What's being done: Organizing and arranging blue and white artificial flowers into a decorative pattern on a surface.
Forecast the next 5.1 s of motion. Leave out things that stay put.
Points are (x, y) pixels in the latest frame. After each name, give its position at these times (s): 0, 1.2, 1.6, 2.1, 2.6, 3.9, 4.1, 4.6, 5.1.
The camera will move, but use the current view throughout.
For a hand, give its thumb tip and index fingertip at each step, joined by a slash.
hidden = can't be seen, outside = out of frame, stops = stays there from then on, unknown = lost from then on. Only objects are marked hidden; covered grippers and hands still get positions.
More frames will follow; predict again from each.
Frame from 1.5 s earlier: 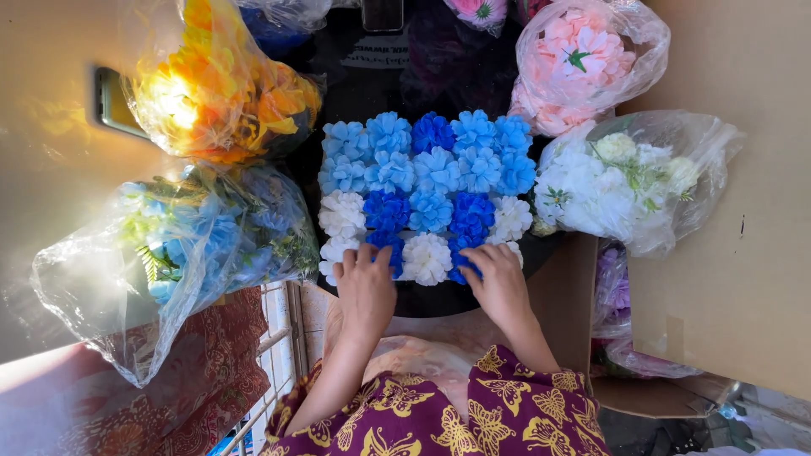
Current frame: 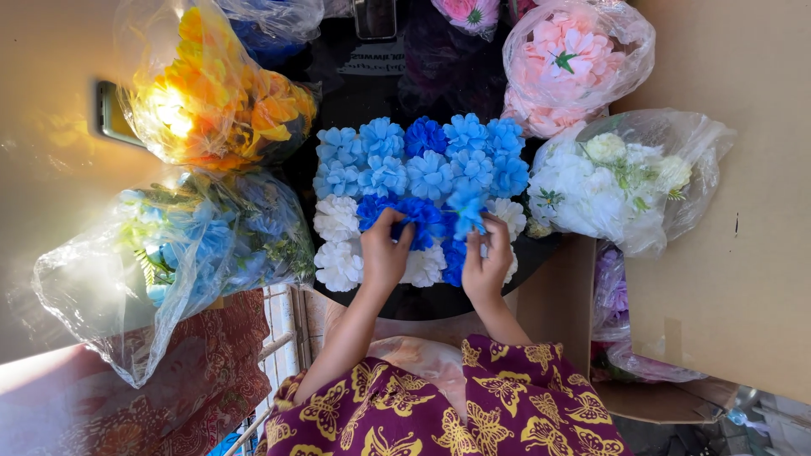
light blue flower: (468, 210) (377, 265) (374, 262) (369, 260) (377, 259) (381, 253) stops
dark blue flower: (455, 262) (455, 262) (455, 262) (455, 262) (455, 257) (388, 195) (429, 169) (432, 181) (429, 178)
light blue flower: (430, 175) (430, 175) (430, 175) (430, 175) (430, 175) (437, 161) (485, 168) (477, 249) (454, 258)
left hand: (411, 227)/(407, 222) (373, 270)/(380, 279) (367, 262)/(374, 260) (370, 271)/(349, 244) (379, 269)/(360, 246) (383, 207)/(389, 203) (419, 173)/(417, 165) (418, 182)/(422, 174) (413, 177)/(413, 166)
right hand: (474, 227)/(473, 224) (415, 283)/(410, 277) (457, 291)/(460, 275) (459, 265)/(455, 264) (470, 259)/(470, 264) (456, 177)/(448, 174) (498, 187)/(490, 185) (487, 264)/(480, 262) (460, 271)/(456, 272)

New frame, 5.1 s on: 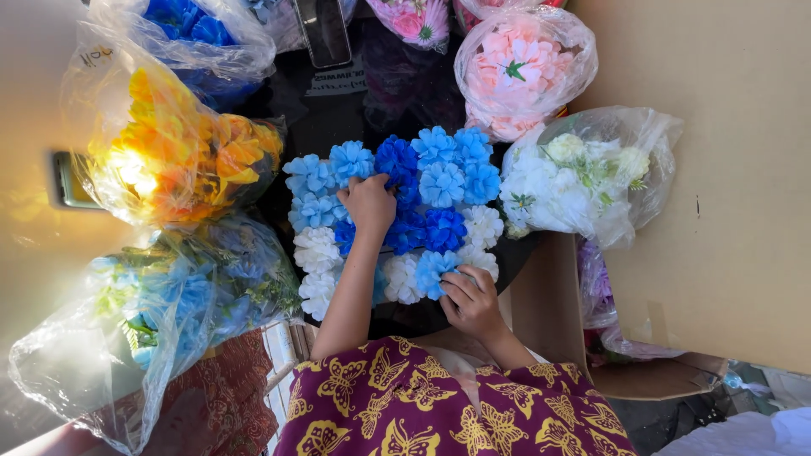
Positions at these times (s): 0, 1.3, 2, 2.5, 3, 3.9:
left hand: (388, 192)/(386, 181) (434, 266)/(414, 247) (417, 260)/(404, 240) (329, 276)/(320, 254) (335, 311)/(316, 282) (347, 302)/(316, 275)
right hand: (444, 284)/(440, 286) (464, 280)/(468, 264) (448, 257)/(460, 232) (465, 255)/(470, 230) (437, 268)/(443, 238) (447, 264)/(454, 233)

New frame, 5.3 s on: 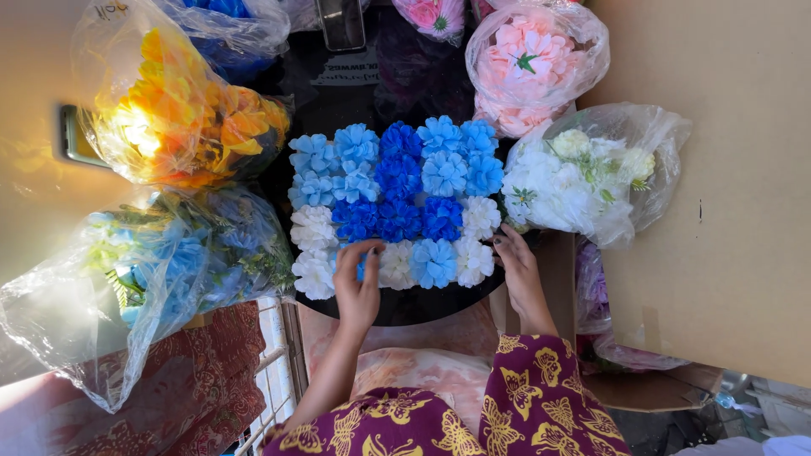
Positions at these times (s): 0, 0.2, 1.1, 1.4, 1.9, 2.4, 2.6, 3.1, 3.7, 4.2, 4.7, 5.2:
dark blue flower: (399, 220) (399, 220) (399, 220) (399, 220) (399, 220) (399, 220) (399, 220) (399, 220) (402, 213) (354, 237) (342, 252) (464, 260)
dark blue flower: (441, 218) (441, 218) (472, 212) (481, 214) stops
white flower: (480, 217) (482, 216) (538, 249) (556, 261) (508, 235) (445, 217) (443, 217) stops
white flower: (473, 261) (473, 261) (473, 261) (473, 261) (473, 261) (473, 261) (472, 259) (471, 263) (486, 265) (428, 221) (402, 211) (398, 207)
left hand: (370, 253)/(382, 245) (421, 219)/(424, 203) (462, 209)/(457, 204) (468, 213)/(465, 205) (479, 217)/(479, 209) (431, 214)/(437, 209) (432, 215)/(433, 210) (392, 219)/(388, 212) (396, 208)/(387, 213) (343, 238)/(333, 240) (336, 252)/(322, 249) (453, 263)/(446, 220)
right hand: (497, 242)/(501, 226) (495, 233)/(500, 224) (554, 256)/(558, 253) (573, 268)/(576, 263) (518, 242)/(521, 240) (486, 260)/(495, 244) (473, 270)/(486, 256) (481, 263)/(481, 258) (498, 257)/(491, 258) (426, 219)/(438, 201) (403, 206)/(392, 188) (495, 246)/(491, 236)

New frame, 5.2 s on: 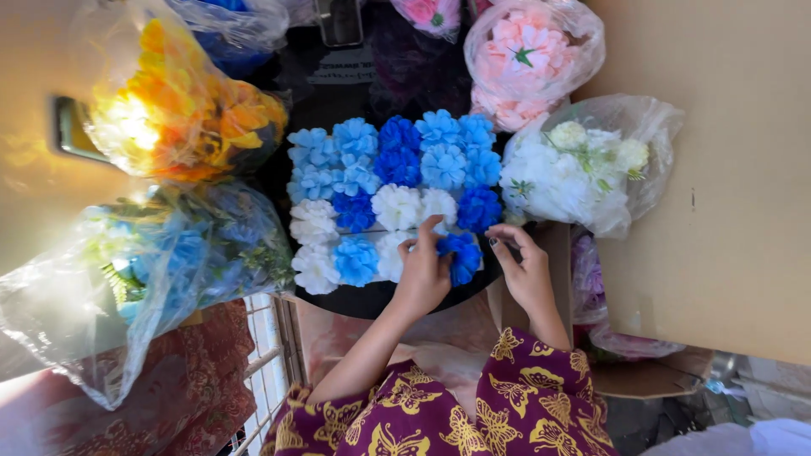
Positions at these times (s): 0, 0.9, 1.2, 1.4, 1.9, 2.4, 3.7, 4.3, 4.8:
dark blue flower: (354, 210) (354, 210) (354, 210) (354, 210) (354, 210) (354, 210) (398, 200) (316, 224) (317, 205)
white flower: (313, 222) (313, 222) (313, 222) (313, 222) (313, 222) (313, 222) (358, 210) stops
left hand: (448, 260)/(441, 216) (439, 251)/(442, 242) (295, 282)/(288, 264) (307, 275)/(287, 265) (304, 273)/(287, 257) (301, 269)/(296, 264) (347, 218)/(344, 213) (301, 228)/(295, 217) (294, 220)/(290, 197)
right hand: (491, 242)/(486, 232) (485, 257)/(482, 246) (420, 241)/(410, 230) (377, 211)/(375, 180) (378, 180)/(377, 166) (358, 199)/(355, 178) (402, 204)/(400, 202) (321, 245)/(309, 239) (335, 243)/(332, 225)

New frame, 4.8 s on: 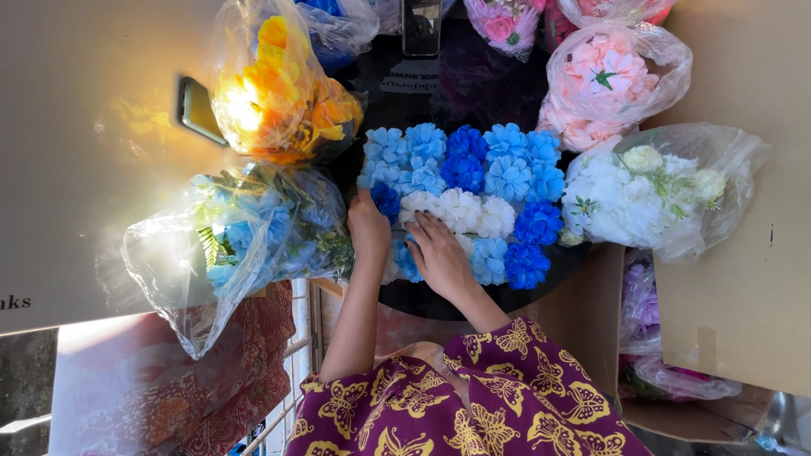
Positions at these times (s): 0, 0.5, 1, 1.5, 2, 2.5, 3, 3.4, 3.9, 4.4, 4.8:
dark blue flower: (463, 174) (463, 174) (466, 172) (473, 181) (345, 281) (354, 280) (377, 263) (380, 263) (380, 256) stops
white flower: (389, 267) (389, 267) (389, 267) (381, 262) (373, 257) (380, 255) (445, 249) (507, 226) (470, 164) stops
left hand: (363, 213)/(362, 191) (390, 208)/(376, 199) (385, 202)/(375, 192) (389, 218)/(375, 198) (343, 287)/(350, 294) (347, 282)/(355, 288) (367, 267)/(365, 259) (366, 271)/(366, 254) (363, 263)/(366, 248) stops
right hand: (408, 239)/(406, 222) (476, 194)/(475, 174) (485, 195)/(475, 172) (496, 206)/(486, 182) (384, 285)/(377, 263) (394, 265)/(390, 272) (448, 264)/(450, 267) (512, 243)/(516, 252) (473, 177)/(469, 175) (469, 184)/(470, 187) (464, 182)/(470, 188)

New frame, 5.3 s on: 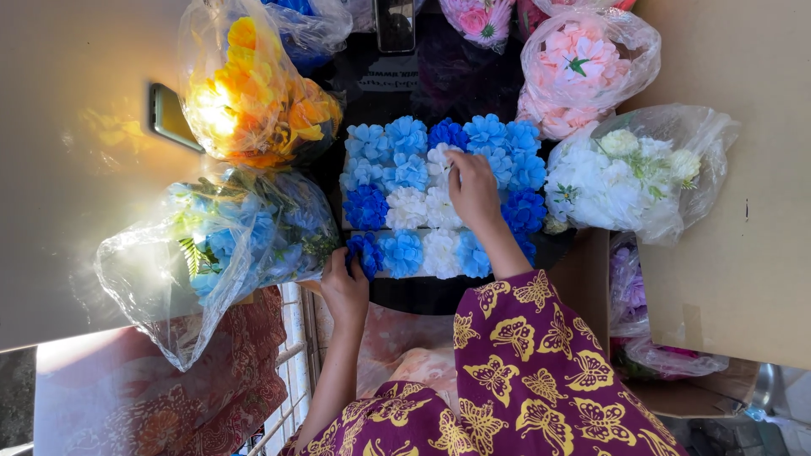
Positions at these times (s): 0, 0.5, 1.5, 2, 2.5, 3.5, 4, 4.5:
dark blue flower: (447, 134) (443, 135) (413, 285) (406, 297) (445, 268) (449, 255) (444, 252) (452, 247)
white flower: (440, 253) (440, 253) (443, 253) (445, 259) (516, 237) (524, 240) (511, 246) (449, 268)
left hand: (350, 261)/(345, 249) (352, 261)/(347, 251) (418, 296)/(416, 291) (405, 298)/(408, 296) (425, 273)/(435, 260) (439, 253)/(438, 243) (460, 283)/(453, 258) (456, 290)/(454, 275)
right hand: (453, 164)/(444, 153) (452, 129)/(458, 130) (432, 280)/(435, 257) (457, 268)/(457, 268) (527, 247)/(527, 250) (535, 250)/(536, 256) (522, 259)/(526, 263) (462, 286)/(463, 290)

